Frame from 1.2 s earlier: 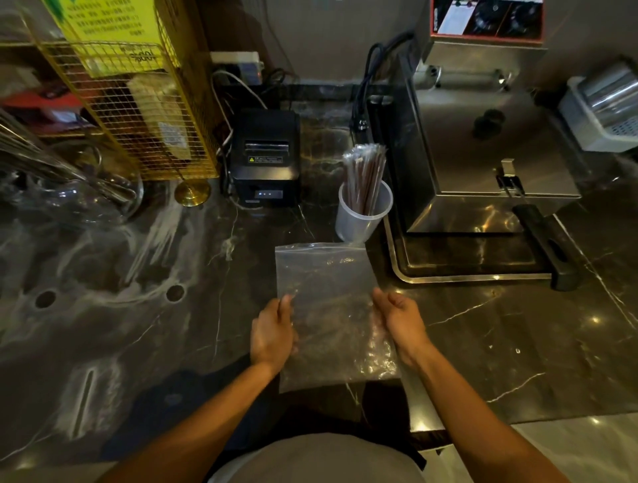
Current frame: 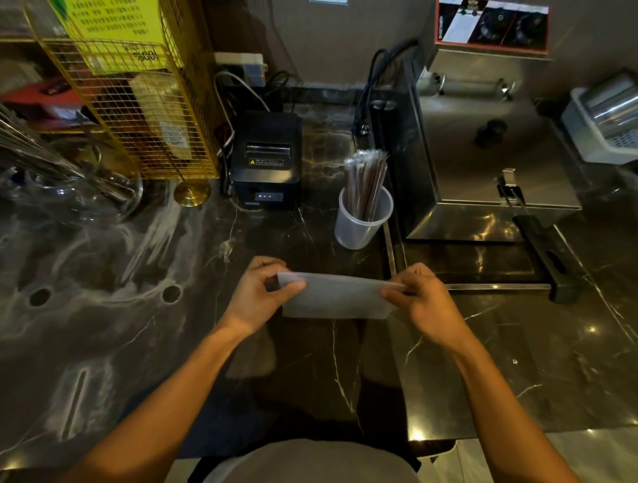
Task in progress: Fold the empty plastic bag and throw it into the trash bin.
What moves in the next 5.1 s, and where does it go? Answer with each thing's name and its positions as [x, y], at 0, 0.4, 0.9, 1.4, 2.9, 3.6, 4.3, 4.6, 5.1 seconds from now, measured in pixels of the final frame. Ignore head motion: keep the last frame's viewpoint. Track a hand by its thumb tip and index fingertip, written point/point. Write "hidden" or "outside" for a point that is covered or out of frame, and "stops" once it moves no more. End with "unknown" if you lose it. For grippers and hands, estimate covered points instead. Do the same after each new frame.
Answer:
clear plastic zip bag: [337, 295] [350, 285] [348, 292] [343, 302] [364, 287] [361, 309] [374, 296] [400, 300] [444, 337]
left hand: [299, 284]/[300, 276] [307, 280]/[310, 272] [306, 256]/[321, 254] [327, 289]/[330, 278] [328, 297]/[341, 278] [321, 286]/[334, 294] [350, 298]/[354, 279] [386, 307]/[391, 285] [432, 336]/[428, 315]
right hand: [382, 289]/[382, 289] [393, 276]/[392, 277] [376, 285]/[369, 288] [365, 293]/[357, 302] [392, 301]/[380, 282] [387, 310]/[374, 302] [398, 301]/[391, 296] [426, 311]/[419, 300] [454, 358]/[450, 346]

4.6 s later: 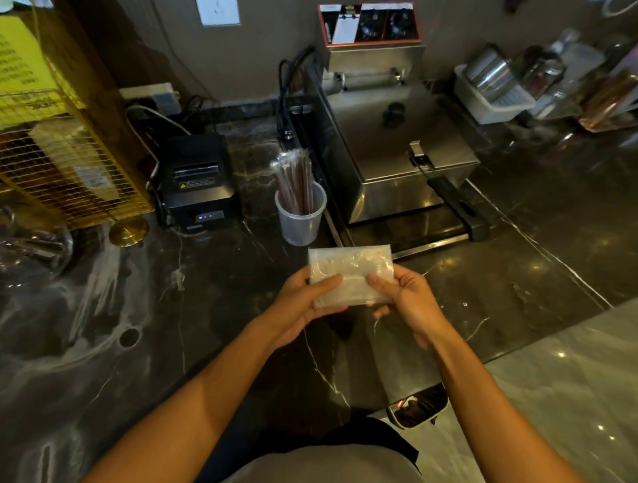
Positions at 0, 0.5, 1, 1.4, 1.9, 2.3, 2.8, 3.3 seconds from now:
clear plastic zip bag: [351, 276] [397, 298] [374, 324] [363, 312] [489, 374] [532, 413] [481, 405] [458, 401]
left hand: [339, 285]/[340, 265] [386, 300]/[379, 283] [364, 295]/[362, 308] [353, 292]/[351, 300] [456, 382]/[441, 377] [514, 422]/[508, 419] [469, 413]/[472, 418] [448, 414]/[440, 414]
right hand: [375, 279]/[368, 272] [410, 314]/[406, 306] [389, 327]/[385, 317] [389, 316]/[385, 311] [513, 393]/[513, 390] [537, 427]/[526, 422] [481, 423]/[484, 423] [467, 417]/[463, 416]

